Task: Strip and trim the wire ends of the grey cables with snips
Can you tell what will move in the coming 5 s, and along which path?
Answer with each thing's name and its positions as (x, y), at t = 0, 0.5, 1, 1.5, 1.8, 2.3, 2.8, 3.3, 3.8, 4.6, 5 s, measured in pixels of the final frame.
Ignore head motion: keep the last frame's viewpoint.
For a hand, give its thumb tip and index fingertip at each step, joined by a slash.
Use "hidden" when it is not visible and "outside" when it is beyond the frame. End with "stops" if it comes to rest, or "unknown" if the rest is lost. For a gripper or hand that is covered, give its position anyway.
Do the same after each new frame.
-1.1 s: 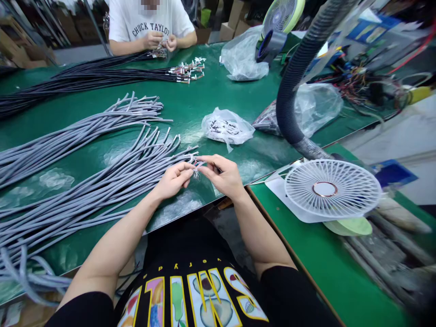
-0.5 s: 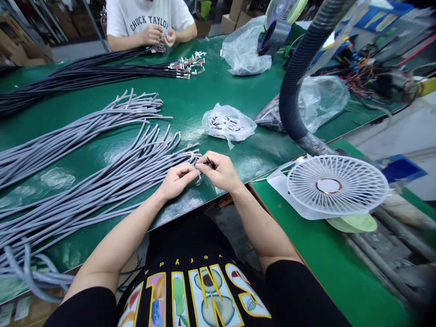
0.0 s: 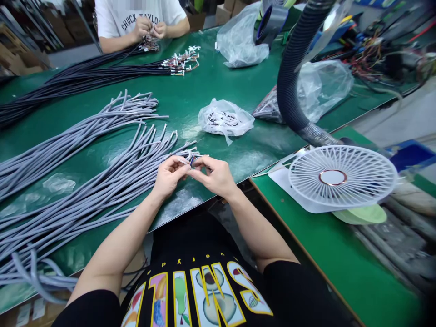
black thread snips: (198, 164) (210, 164) (202, 163) (203, 170) (200, 171) (202, 171) (201, 158) (241, 114) (204, 162) stops
grey cable: (187, 164) (185, 164) (183, 170) (179, 177) (181, 177) (184, 177) (183, 175) (180, 172) (185, 169) stops
left hand: (191, 166)/(187, 164) (187, 161)/(184, 162) (188, 173)/(190, 172) (182, 161)/(182, 162) (184, 162)/(184, 163) (185, 163)/(185, 165) (187, 163)/(188, 164) (189, 164)/(180, 146) (190, 173)/(190, 169) (189, 173)/(187, 172) (188, 173)/(186, 173)
right hand: (189, 170)/(194, 171) (192, 167)/(193, 159) (185, 167)/(190, 171) (193, 173)/(190, 167) (190, 173)/(190, 171) (192, 172)/(194, 174) (184, 167)/(187, 166) (242, 117)/(235, 115) (188, 168)/(189, 164) (189, 164)/(189, 168) (191, 164)/(190, 168)

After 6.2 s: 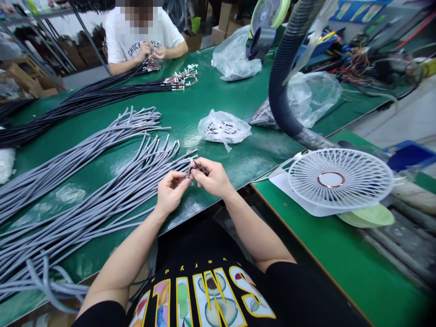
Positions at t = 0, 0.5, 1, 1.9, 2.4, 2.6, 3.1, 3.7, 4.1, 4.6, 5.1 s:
black thread snips: (202, 168) (199, 170) (200, 170) (202, 175) (189, 175) (192, 175) (195, 189) (199, 194) (202, 192) (201, 189) (217, 147)
grey cable: (188, 175) (185, 175) (185, 177) (187, 179) (179, 185) (179, 186) (182, 191) (186, 196) (186, 203) (188, 198) (192, 192)
left hand: (191, 179)/(187, 177) (185, 174)/(182, 174) (186, 178)/(181, 173) (190, 185)/(187, 183) (185, 187)/(190, 180) (187, 187)/(189, 187) (191, 193)/(186, 202) (199, 201)/(191, 208) (189, 190)/(190, 181) (187, 179)/(186, 181) (192, 180)/(190, 176)
right hand: (191, 171)/(191, 174) (189, 173)/(190, 174) (189, 173)/(190, 175) (186, 179)/(189, 181) (179, 180)/(186, 185) (185, 178)/(186, 182) (191, 193)/(186, 185) (193, 198)/(194, 197) (193, 196)/(193, 191) (195, 188)/(198, 188) (204, 147)/(204, 150)

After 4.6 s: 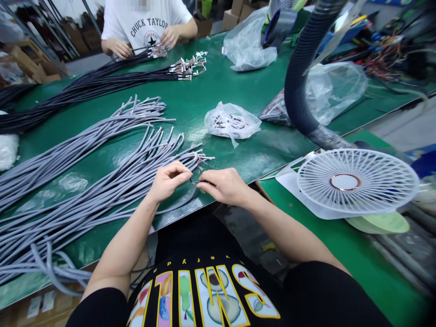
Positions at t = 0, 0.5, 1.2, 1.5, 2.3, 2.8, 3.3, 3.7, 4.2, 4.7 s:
black thread snips: (204, 184) (224, 141) (222, 172) (219, 177) (241, 157) (221, 170) (237, 157) (229, 159) stops
grey cable: (191, 193) (194, 187) (196, 182) (198, 183) (193, 173) (189, 170) (194, 188) stops
grey cable: hidden hidden hidden hidden hidden hidden hidden (198, 165) (196, 169) (211, 159)
thin black-handled pick tool: (209, 166) (209, 166) (209, 166) (209, 166) (209, 166) (213, 170) (222, 162) (215, 160) (215, 160) (220, 162)
left hand: (190, 174)/(190, 176) (196, 175)/(194, 171) (196, 185)/(197, 183) (197, 189)/(202, 182) (191, 180)/(194, 171) (184, 181)/(183, 178) (185, 178)/(185, 179) (185, 182)/(182, 180) (186, 179)/(186, 172) (206, 168)/(194, 177)
right hand: (198, 183)/(201, 183) (210, 140)/(210, 144) (210, 170)/(208, 174) (205, 179)/(202, 180) (223, 156)/(223, 158) (218, 172)/(215, 172) (228, 158)/(230, 156) (223, 163)/(222, 163) stops

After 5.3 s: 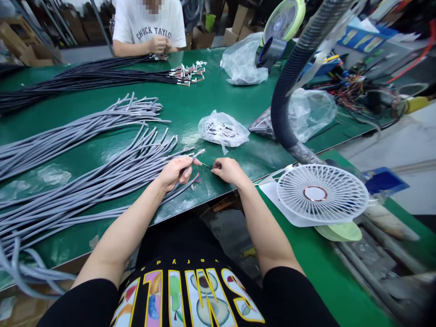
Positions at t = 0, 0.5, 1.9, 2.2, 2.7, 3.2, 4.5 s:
black thread snips: (217, 165) (222, 163) (226, 181) (226, 177) (227, 175) (250, 175) (222, 174)
grey cable: (196, 155) (198, 158) (205, 163) (203, 162) (205, 166) (205, 166) (199, 158)
thin black-handled pick tool: (208, 167) (212, 160) (210, 170) (211, 171) (218, 175) (228, 163) (209, 164)
left hand: (196, 159)/(199, 165) (197, 160)/(201, 166) (201, 167)/(206, 165) (201, 167)/(205, 163) (203, 171)/(207, 165) (203, 170)/(207, 168) (202, 162)/(200, 164)
right hand: (214, 170)/(213, 170) (217, 166)/(214, 166) (216, 178)/(210, 174) (213, 175)/(207, 175) (214, 172)/(210, 174) (229, 171)/(223, 171) (210, 170)/(204, 169)

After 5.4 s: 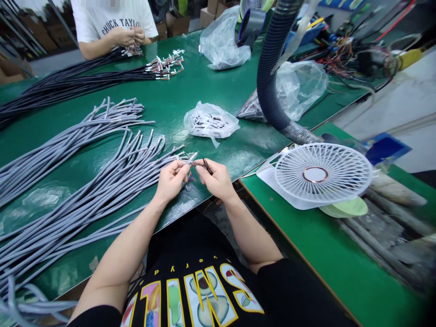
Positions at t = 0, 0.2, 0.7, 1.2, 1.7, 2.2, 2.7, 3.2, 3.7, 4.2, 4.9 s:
black thread snips: (208, 167) (206, 162) (215, 181) (213, 165) (202, 163) (203, 159) (207, 154) (208, 154) (199, 167) (197, 165) (200, 167)
grey cable: (191, 162) (191, 163) (203, 185) (201, 180) (181, 160) (182, 159) (180, 157) (181, 162) (181, 163) (181, 164) (182, 166)
thin black-handled pick tool: (198, 166) hidden hidden hidden (191, 165) (196, 153) (200, 150) (193, 159) stops
left hand: (191, 164)/(189, 171) (191, 165)/(192, 172) (204, 186)/(205, 189) (198, 181)/(190, 181) (179, 157)/(173, 167) (182, 159)/(178, 167) (180, 158)/(183, 156) (183, 158)/(183, 162) (182, 155)/(183, 169) (184, 159)/(184, 173) (185, 160)/(184, 174)
right hand: (196, 165)/(191, 167) (195, 162)/(195, 167) (205, 192)/(198, 176) (197, 173)/(198, 175) (185, 163)/(187, 164) (186, 159)/(183, 161) (201, 154)/(198, 154) (202, 155)/(202, 151) (197, 170)/(188, 167) (195, 169)/(187, 165) (197, 169)/(193, 172)

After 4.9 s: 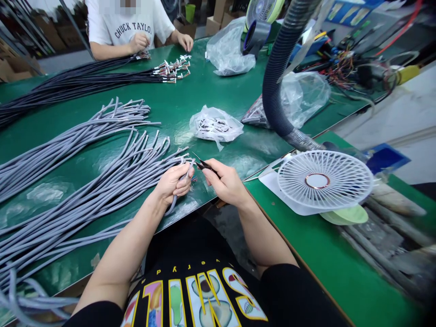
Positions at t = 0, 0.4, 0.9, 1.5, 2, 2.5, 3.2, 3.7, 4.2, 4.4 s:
black thread snips: (207, 168) (205, 168) (211, 169) (216, 176) (225, 161) (215, 166) (215, 173) (220, 165) (221, 174) (222, 163)
grey cable: (189, 167) (190, 168) (192, 170) (206, 181) (207, 176) (206, 179) (197, 173) (200, 168) stops
left hand: (192, 161)/(191, 175) (195, 162)/(193, 175) (197, 164)/(195, 177) (212, 179)/(206, 192) (207, 173)/(206, 183) (210, 178)/(209, 188) (200, 169)/(197, 180) (198, 170)/(202, 169) stops
right hand: (204, 170)/(200, 173) (202, 170)/(197, 174) (206, 168)/(199, 162) (212, 176)/(214, 178) (211, 167)/(210, 169) (206, 177)/(207, 178) (201, 176)/(204, 183) (204, 167)/(203, 173) (201, 171)/(200, 174) (205, 162)/(204, 163)

